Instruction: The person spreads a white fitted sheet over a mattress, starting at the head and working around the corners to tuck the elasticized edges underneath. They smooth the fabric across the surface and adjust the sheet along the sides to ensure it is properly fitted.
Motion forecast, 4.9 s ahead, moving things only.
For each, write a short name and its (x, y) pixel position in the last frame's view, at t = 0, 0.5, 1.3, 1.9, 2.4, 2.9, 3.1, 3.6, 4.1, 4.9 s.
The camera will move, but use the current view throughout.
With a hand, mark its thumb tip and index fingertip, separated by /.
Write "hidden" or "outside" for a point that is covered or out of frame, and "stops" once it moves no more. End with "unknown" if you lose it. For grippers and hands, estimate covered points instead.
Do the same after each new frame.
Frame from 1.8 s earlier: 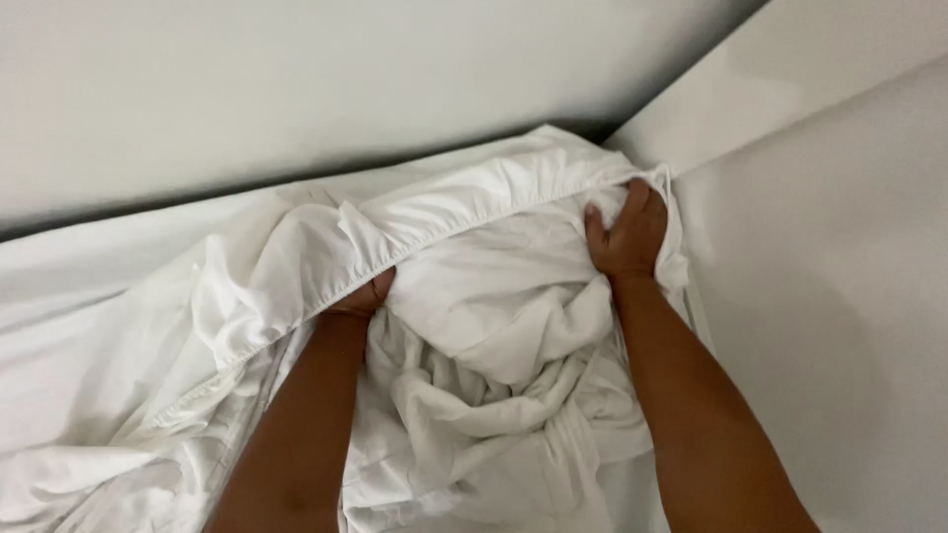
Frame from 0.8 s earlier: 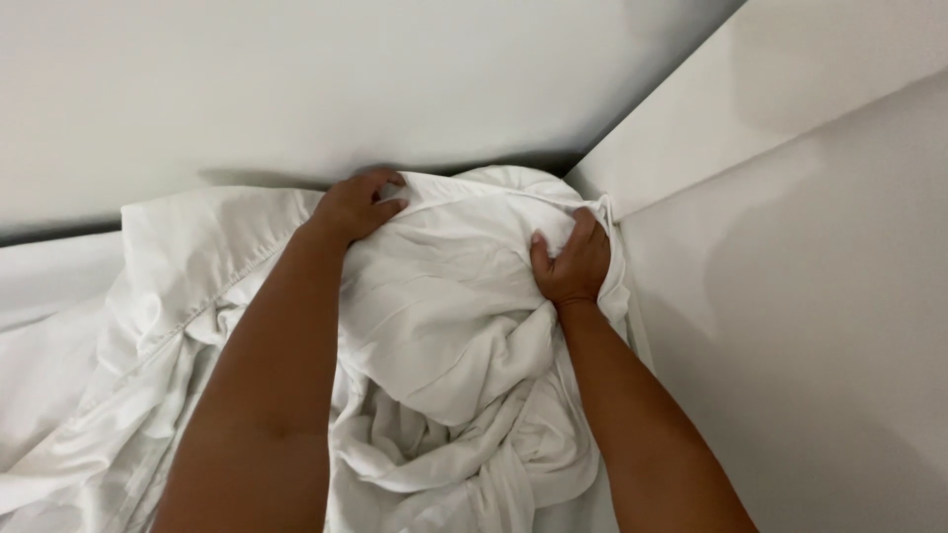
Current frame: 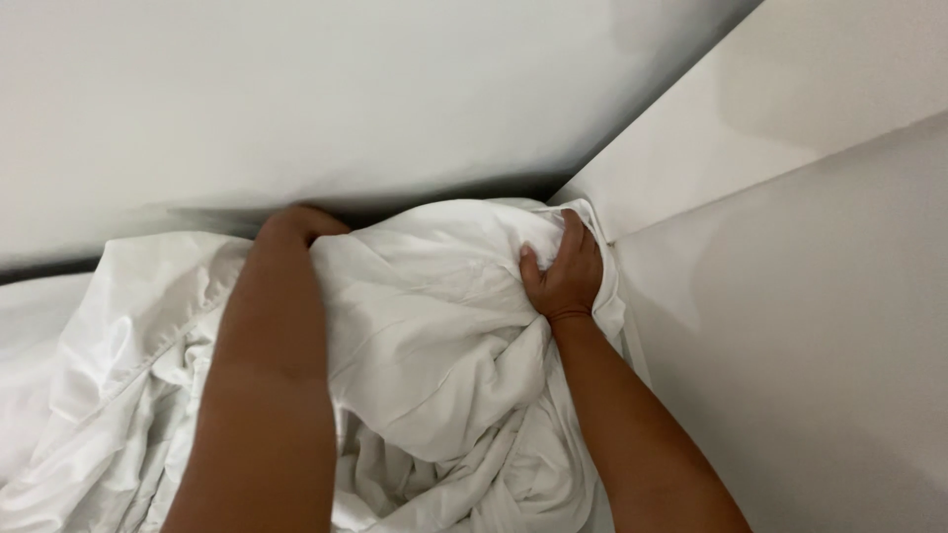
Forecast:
white fitted sheet: (370, 422) (350, 445) (373, 465) (373, 487) (367, 487) (384, 511) (391, 506) (384, 506) (386, 497) (375, 486)
left hand: (363, 181)/(358, 171) (351, 275)/(340, 255) (397, 304)/(377, 257) (403, 326)/(373, 277) (388, 332)/(360, 294) (393, 347)/(373, 308) (394, 347)/(370, 312) (380, 340)/(356, 304) (380, 335)/(353, 300) (388, 325)/(364, 291)
right hand: (525, 247)/(567, 210) (525, 256)/(570, 221) (542, 215)/(543, 198) (506, 212)/(509, 200) (488, 226)/(489, 222) (497, 240)/(504, 237) (513, 245)/(521, 238) (581, 310)/(572, 287) (584, 317)/(585, 298) (558, 307)/(561, 294)

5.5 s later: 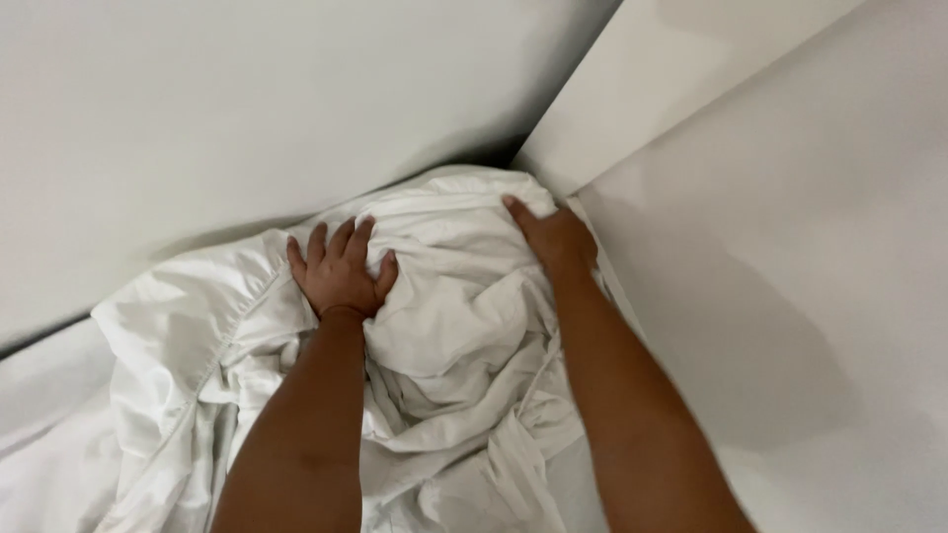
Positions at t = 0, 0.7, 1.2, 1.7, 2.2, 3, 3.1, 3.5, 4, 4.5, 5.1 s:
white fitted sheet: (378, 400) (383, 397) (378, 399) (375, 399) (378, 397) (372, 402) (377, 401) (376, 393) (380, 391) (373, 380) (369, 363)
left hand: (392, 262)/(368, 226) (387, 259)/(361, 226) (386, 261)/(361, 230) (385, 261)/(360, 230) (387, 257)/(363, 226) (385, 264)/(360, 232) (388, 267)/(363, 233) (384, 267)/(359, 228) (380, 255)/(357, 219) (373, 243)/(349, 208) (367, 226)/(345, 189)
right hand: (505, 205)/(550, 216) (539, 227)/(524, 199) (507, 219)/(510, 190) (539, 207)/(526, 190) (522, 226)/(522, 207) (510, 179)/(513, 178) (502, 169)/(505, 172) (482, 161)/(488, 174) (526, 185)/(522, 195) (565, 263)/(564, 227) (582, 285)/(582, 242)

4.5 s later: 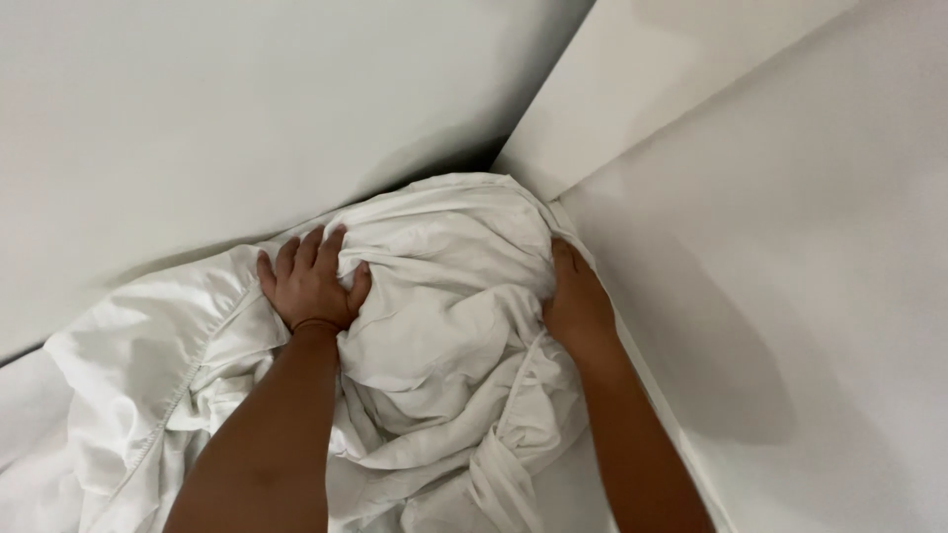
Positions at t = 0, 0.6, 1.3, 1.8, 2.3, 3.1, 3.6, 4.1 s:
white fitted sheet: (355, 415) (352, 396) (345, 392) (336, 380) (331, 374) (320, 380) (322, 365) (322, 365)
left hand: (363, 264)/(338, 229) (357, 247)/(334, 210) (358, 242)/(335, 206) (350, 230)/(328, 194) (362, 228)/(342, 189) (356, 235)/(338, 194) (353, 218)/(331, 173) (344, 179)/(315, 138)
right hand: (558, 283)/(558, 245) (577, 305)/(577, 261) (523, 244)/(538, 249) (560, 283)/(569, 264) (488, 208)/(529, 172) (442, 175)/(485, 181) (461, 212)/(496, 177) (520, 340)/(548, 306)

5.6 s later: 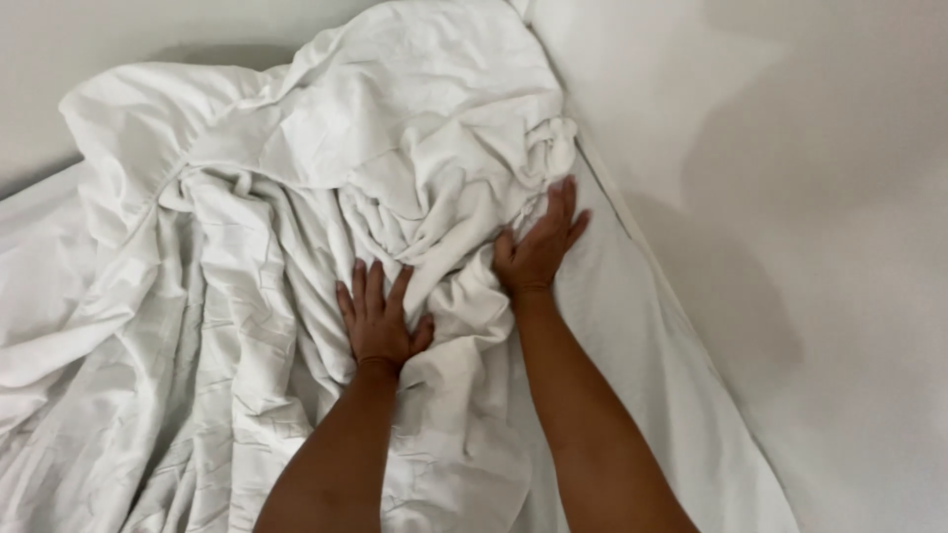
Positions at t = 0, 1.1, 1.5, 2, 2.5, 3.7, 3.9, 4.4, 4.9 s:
white fitted sheet: (304, 266) (303, 262) (331, 280) (333, 265) (339, 254) (322, 248) (314, 251) (291, 249) (296, 247)
left hand: (428, 314)/(407, 266) (449, 344)/(456, 319) (535, 481)/(562, 455) (571, 286)/(563, 243) (570, 329)/(586, 281) (430, 352)/(396, 299) stops
right hand: (505, 229)/(547, 191) (603, 302)/(606, 275) (601, 309)/(605, 296) (601, 309)/(606, 297) (591, 301)/(612, 293) (581, 308)/(595, 299) (569, 265)/(584, 243) (533, 228)/(571, 211) (523, 235)/(581, 218)

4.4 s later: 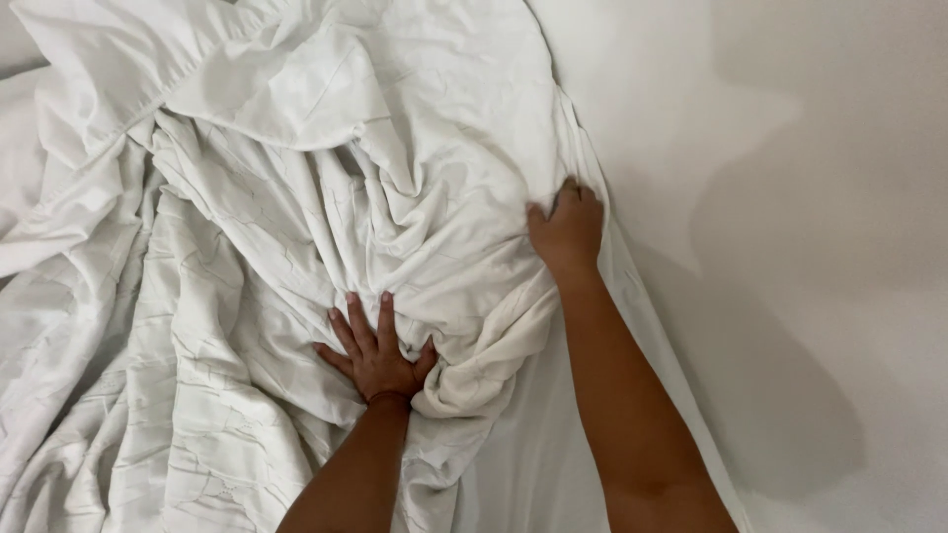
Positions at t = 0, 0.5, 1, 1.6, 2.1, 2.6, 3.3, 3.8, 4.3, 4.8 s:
white fitted sheet: (289, 252) (293, 249) (301, 246) (284, 261) (255, 295) stops
left hand: (437, 340)/(387, 294) (442, 340)/(393, 295) (443, 341)/(396, 293) (434, 340)/(390, 296) (426, 327)/(369, 293) (417, 330)/(360, 294) (413, 328)/(361, 292) (409, 331)/(353, 299) (481, 447)/(448, 392) (510, 464)/(480, 391)
right hand: (533, 203)/(574, 179) (523, 212)/(585, 185) (539, 204)/(579, 190) (544, 173)/(562, 173) (539, 351)/(543, 302) (497, 369)/(515, 317) (491, 363)/(505, 319) (495, 357)/(508, 315) (522, 327)/(533, 286) (505, 511)/(525, 466)

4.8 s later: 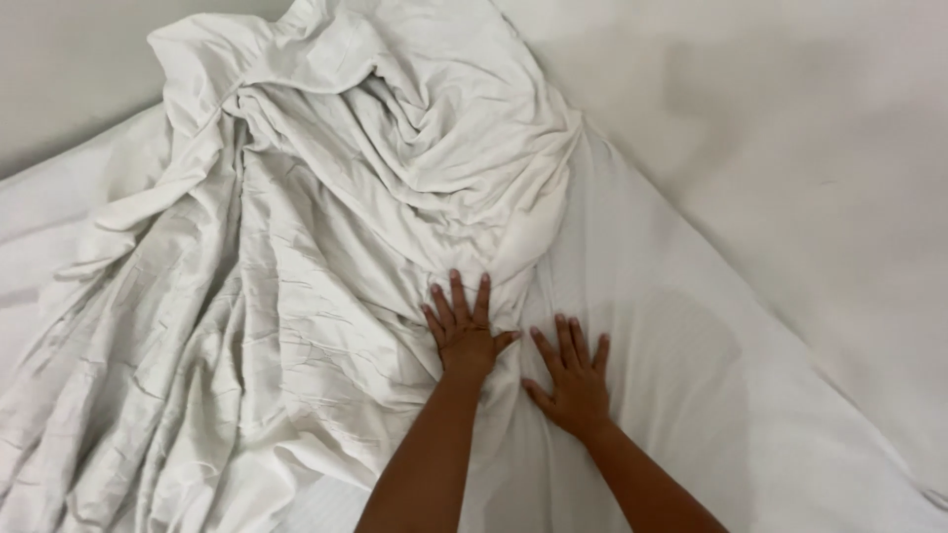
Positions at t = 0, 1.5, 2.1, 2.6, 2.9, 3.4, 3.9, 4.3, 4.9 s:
white fitted sheet: (326, 222) (399, 311) (345, 283) (417, 330) (416, 293) (420, 251) (391, 257) (385, 277) (391, 320)
left hand: (521, 337)/(484, 275) (596, 507)/(603, 489) (515, 478)/(485, 406) (652, 446)/(600, 397) (628, 438)/(597, 398) (654, 382)/(647, 354) (497, 391)/(488, 335) (490, 449)/(485, 442) (482, 488)/(476, 448)
right hand: (524, 377)/(535, 327) (559, 350)/(579, 316) (624, 319)/(635, 302) (760, 284)/(757, 280) (728, 284)/(728, 294) (694, 267)/(684, 266) (748, 257)/(749, 254) (710, 305)/(720, 318) (697, 392)/(713, 382)

